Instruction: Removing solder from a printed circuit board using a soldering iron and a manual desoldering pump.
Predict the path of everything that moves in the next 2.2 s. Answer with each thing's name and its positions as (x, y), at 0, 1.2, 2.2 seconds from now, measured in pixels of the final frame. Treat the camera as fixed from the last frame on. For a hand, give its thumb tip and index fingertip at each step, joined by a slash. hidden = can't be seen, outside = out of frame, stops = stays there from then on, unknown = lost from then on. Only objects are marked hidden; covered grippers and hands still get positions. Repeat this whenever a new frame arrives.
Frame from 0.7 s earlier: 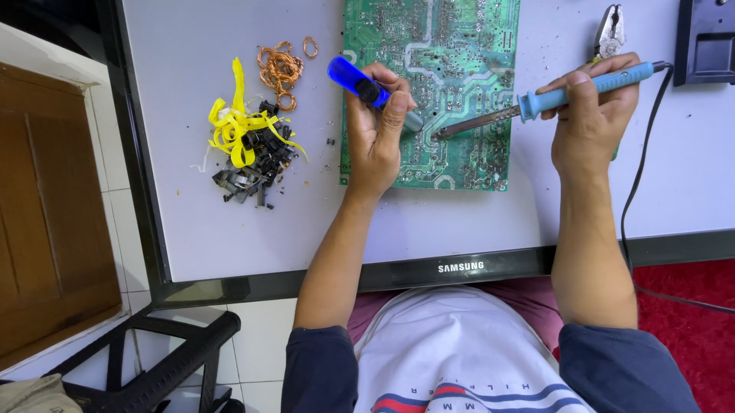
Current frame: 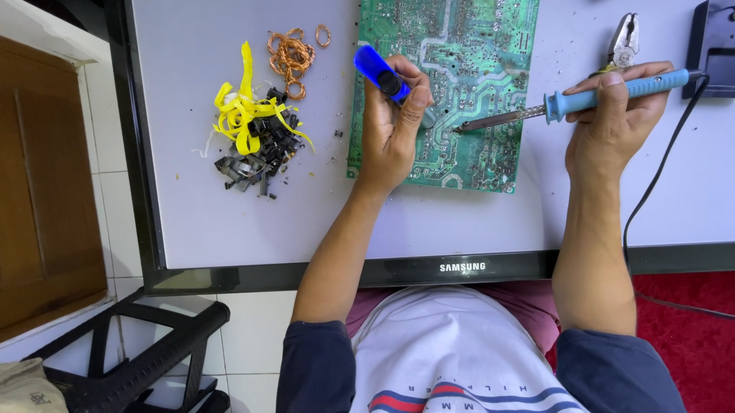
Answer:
left hand: (422, 91)/(418, 76) (425, 93)/(421, 77) (413, 103)/(418, 87)

